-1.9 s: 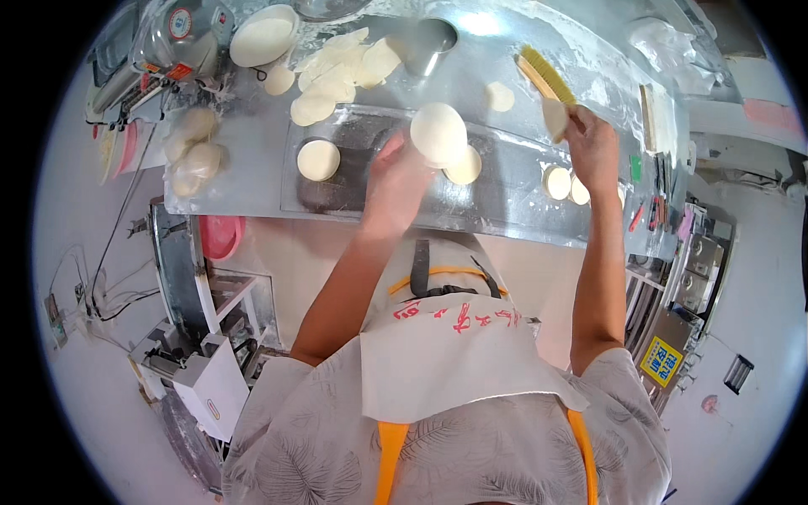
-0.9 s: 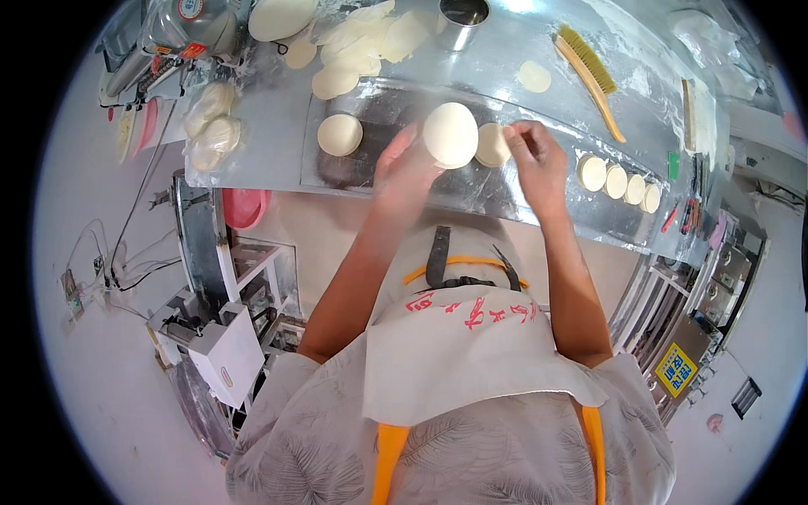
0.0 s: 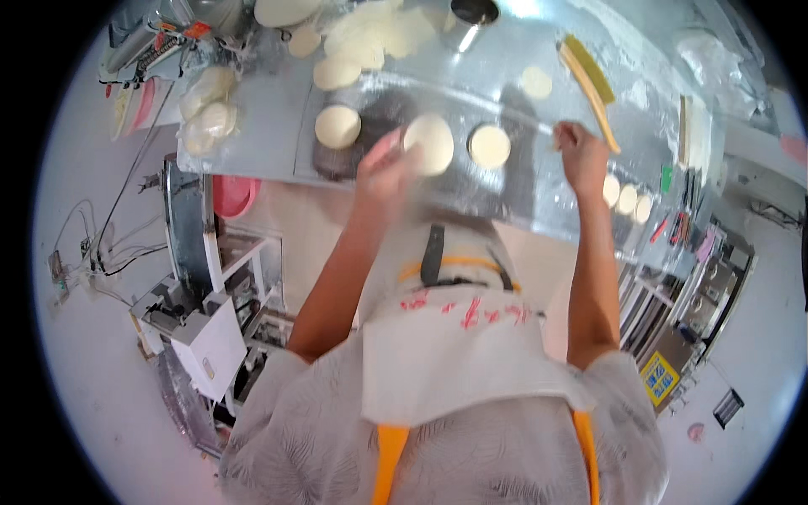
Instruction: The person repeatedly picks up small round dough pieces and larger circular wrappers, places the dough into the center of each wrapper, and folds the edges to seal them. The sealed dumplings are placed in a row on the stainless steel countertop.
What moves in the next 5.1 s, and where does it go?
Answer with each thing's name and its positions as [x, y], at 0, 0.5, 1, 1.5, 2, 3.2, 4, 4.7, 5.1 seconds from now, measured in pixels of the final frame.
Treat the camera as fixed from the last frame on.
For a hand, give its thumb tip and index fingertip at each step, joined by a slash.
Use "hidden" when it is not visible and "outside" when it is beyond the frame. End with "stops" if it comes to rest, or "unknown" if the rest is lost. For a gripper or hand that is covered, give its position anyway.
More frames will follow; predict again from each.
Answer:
wooden brush with yellow bristles: [590, 86] [590, 86] [590, 86] [590, 86] [590, 86] [590, 86] [590, 86] [608, 80] [612, 79]
stack of round dough wrappers: [428, 145] [441, 141] [466, 153] [470, 155] [437, 152] [456, 164] [432, 159] [524, 113] [528, 71]
round dough wrapper: [558, 136] [488, 143] [488, 143] [488, 144] [488, 144] hidden hidden hidden hidden
round dough wrapper: hidden hidden [466, 152] [473, 140] [564, 125] [488, 147] stops
torn dough wrapper: hidden hidden hidden hidden hidden [455, 162] [441, 52] [426, 26] [426, 26]
left hand: [416, 140]/[418, 119] [428, 151]/[426, 128] [457, 163]/[459, 126] [457, 149]/[463, 132] [420, 144]/[426, 132] [438, 159]/[446, 142] [409, 158]/[419, 141] [509, 106]/[515, 111] [520, 63]/[518, 64]
right hand: [557, 130]/[557, 125] [506, 138]/[509, 134] [481, 140]/[482, 121] [493, 158]/[495, 142] [577, 119]/[575, 117] [484, 160]/[486, 131] [485, 58]/[491, 45] [569, 104]/[573, 99] [612, 105]/[602, 101]

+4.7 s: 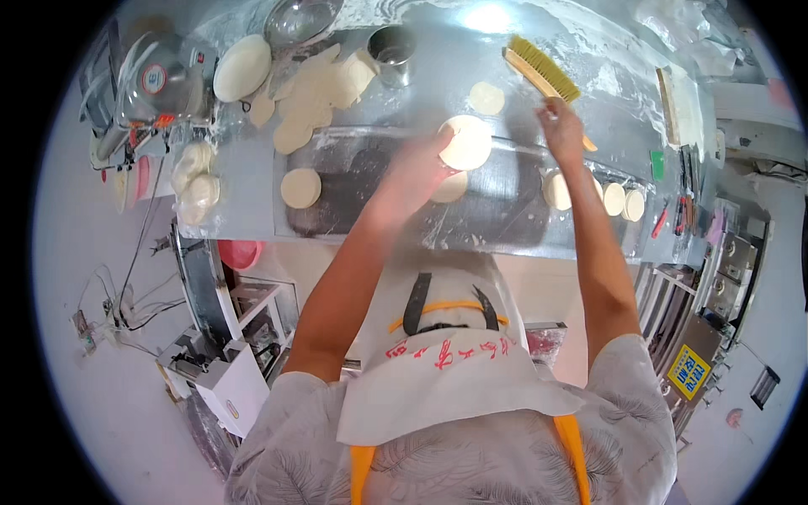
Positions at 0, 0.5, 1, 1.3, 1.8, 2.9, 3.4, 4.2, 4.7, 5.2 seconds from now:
wooden brush with yellow bristles: [549, 81] [550, 80] [531, 97] [558, 78] stops
stack of round dough wrappers: [465, 143] [476, 93] [485, 69] [490, 68] [508, 105] [519, 95] [526, 138] [554, 93] [484, 153] [436, 192]
left hand: [443, 141]/[458, 142] [464, 87]/[466, 87] [480, 69]/[485, 67] [476, 58]/[484, 59] [511, 108]/[506, 90] [506, 102]/[534, 109] [524, 152]/[528, 136] [469, 154]/[471, 169] [480, 152]/[498, 129] [439, 203]/[462, 167]
right hand: [523, 117]/[529, 110] [571, 106]/[564, 103] [576, 124]/[566, 117] [585, 112]/[578, 106] [534, 106]/[527, 96] [525, 98]/[527, 103] [540, 141]/[530, 121] [553, 85]/[561, 83] [497, 144]/[503, 120] [450, 182]/[445, 166]

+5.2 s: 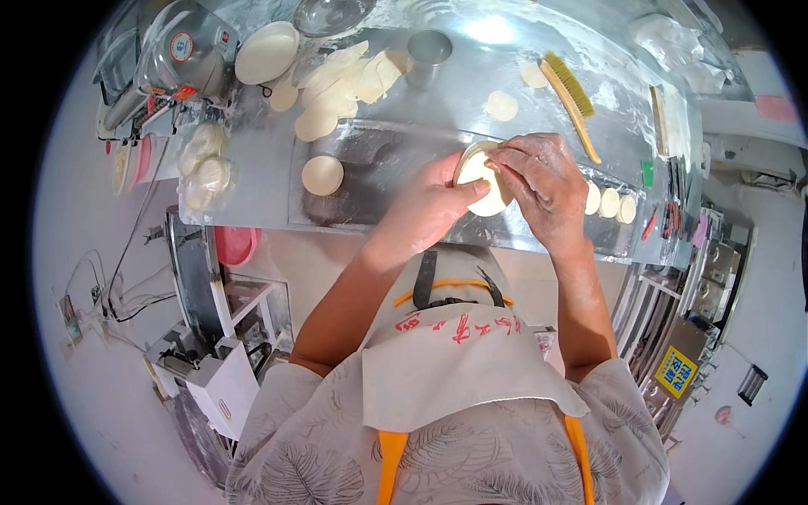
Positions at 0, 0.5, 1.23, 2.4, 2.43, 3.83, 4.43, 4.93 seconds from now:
stack of round dough wrappers: [484, 178] [449, 196] [418, 199] [426, 210] [428, 210] [396, 230] [395, 229] [402, 221]
round dough wrapper: hidden [450, 193] [475, 185] [449, 177] [449, 177] hidden hidden hidden
round dough wrapper: hidden hidden hidden [428, 207] [429, 207] [463, 173] [465, 172] [478, 183]
left hand: [486, 188]/[503, 159] [453, 202]/[472, 173] [416, 202]/[434, 177] [438, 217]/[442, 190] [438, 219]/[443, 191] [397, 228]/[400, 213] [393, 232]/[400, 210] [400, 230]/[404, 205]
right hand: [497, 170]/[499, 154] [468, 185]/[458, 164] [479, 165]/[481, 146] [451, 211]/[450, 200] [452, 212]/[451, 199] [462, 197]/[462, 182] [461, 193]/[465, 186] [483, 164]/[485, 163]

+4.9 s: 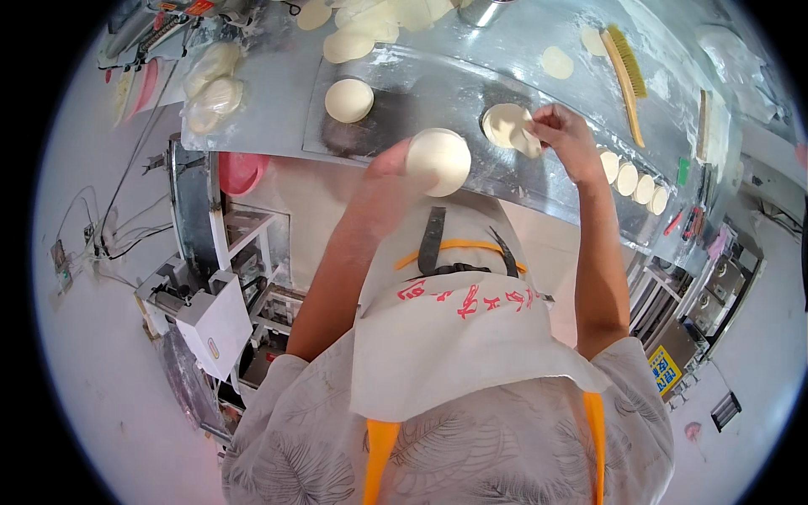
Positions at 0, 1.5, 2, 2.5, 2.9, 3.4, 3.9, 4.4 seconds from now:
stack of round dough wrappers: [438, 162] [443, 141] [582, 98] [589, 78] [582, 104] [574, 143] [571, 148] [609, 119]
left hand: [436, 171]/[442, 144] [437, 143]/[447, 124] [451, 119]/[449, 139] [478, 155]/[470, 155] [562, 84]/[590, 94] [578, 150]/[565, 140] [580, 140]/[577, 133] [523, 146]/[518, 162]
right hand: [535, 116]/[536, 115] [475, 101]/[468, 79] [589, 91]/[582, 85] [601, 72]/[600, 73] [597, 100]/[587, 103] [594, 138]/[578, 124] [597, 123]/[576, 118] [625, 117]/[621, 107]

